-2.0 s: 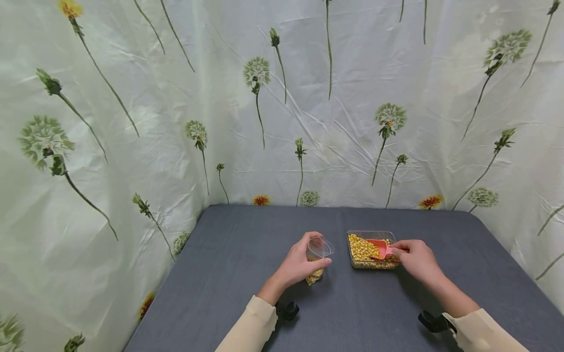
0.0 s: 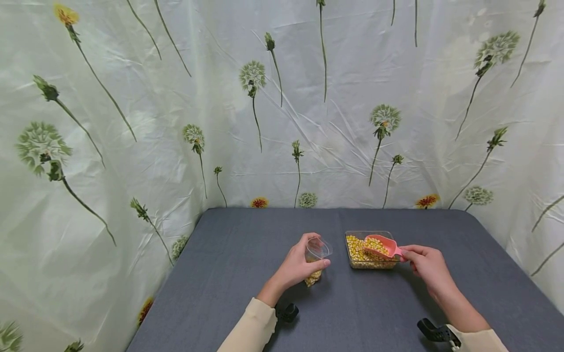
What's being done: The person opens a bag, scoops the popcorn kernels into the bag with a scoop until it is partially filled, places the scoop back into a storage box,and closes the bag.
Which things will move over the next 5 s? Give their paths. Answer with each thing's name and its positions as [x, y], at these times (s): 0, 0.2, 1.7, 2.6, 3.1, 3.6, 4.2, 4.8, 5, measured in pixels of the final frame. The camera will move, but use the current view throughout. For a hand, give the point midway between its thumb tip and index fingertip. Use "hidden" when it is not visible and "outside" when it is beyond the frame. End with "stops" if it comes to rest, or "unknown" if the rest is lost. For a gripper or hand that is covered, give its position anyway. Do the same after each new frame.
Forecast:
pink plastic scoop: [382, 247] [382, 246] [360, 242] [336, 247] [330, 250] stops
right hand: [399, 252] [399, 252] [379, 245] [353, 248] [347, 249] [344, 250] stops

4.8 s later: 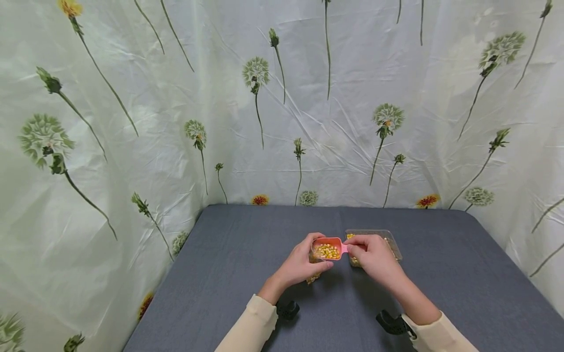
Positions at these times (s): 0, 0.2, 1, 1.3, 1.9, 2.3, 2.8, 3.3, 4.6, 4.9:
pink plastic scoop: [329, 249] [328, 249] [328, 246] [326, 245] [322, 243] [321, 244] [322, 245] [323, 245] [352, 235] [359, 236]
right hand: [344, 247] [343, 248] [342, 243] [340, 243] [335, 241] [332, 244] [333, 246] [337, 244] [367, 235] [375, 237]

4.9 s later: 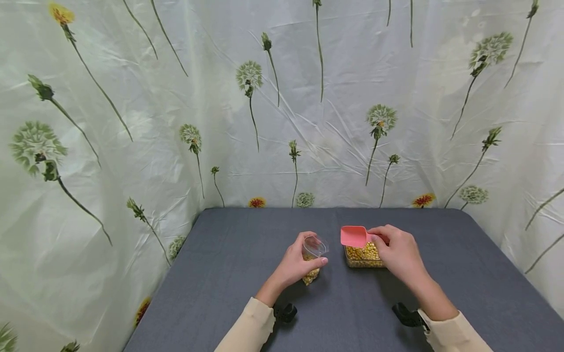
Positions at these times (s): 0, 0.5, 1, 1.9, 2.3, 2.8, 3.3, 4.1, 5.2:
pink plastic scoop: [354, 237] [369, 244] [386, 247] [382, 249] [378, 249] [373, 249] [368, 249] [372, 249] [375, 248]
right hand: [370, 237] [383, 242] [396, 245] [391, 247] [390, 248] [383, 248] [376, 248] [384, 251] [390, 251]

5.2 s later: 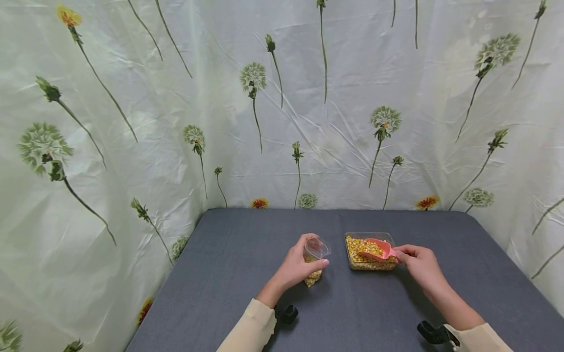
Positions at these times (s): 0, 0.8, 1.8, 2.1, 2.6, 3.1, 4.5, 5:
pink plastic scoop: [378, 250] [381, 249] [371, 238] [365, 236] [352, 235] [342, 240] [328, 246] [326, 245]
right hand: [393, 253] [396, 252] [388, 241] [382, 238] [370, 238] [360, 241] [345, 246] [341, 244]

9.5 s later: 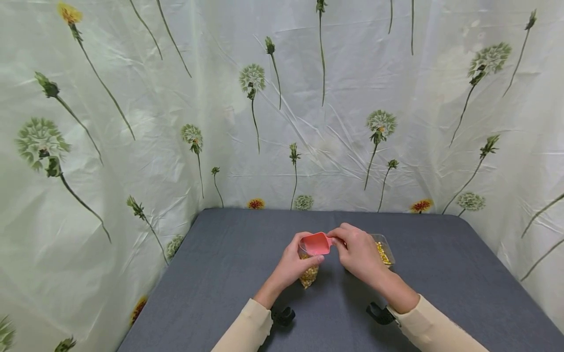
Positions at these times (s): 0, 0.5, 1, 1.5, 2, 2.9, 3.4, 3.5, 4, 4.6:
pink plastic scoop: [316, 243] [316, 244] [324, 241] [339, 236] [355, 239] [375, 245] [377, 246] [376, 246] [370, 245] [362, 247]
right hand: [327, 242] [327, 243] [336, 239] [353, 236] [368, 239] [387, 243] [388, 244] [387, 244] [380, 243] [371, 246]

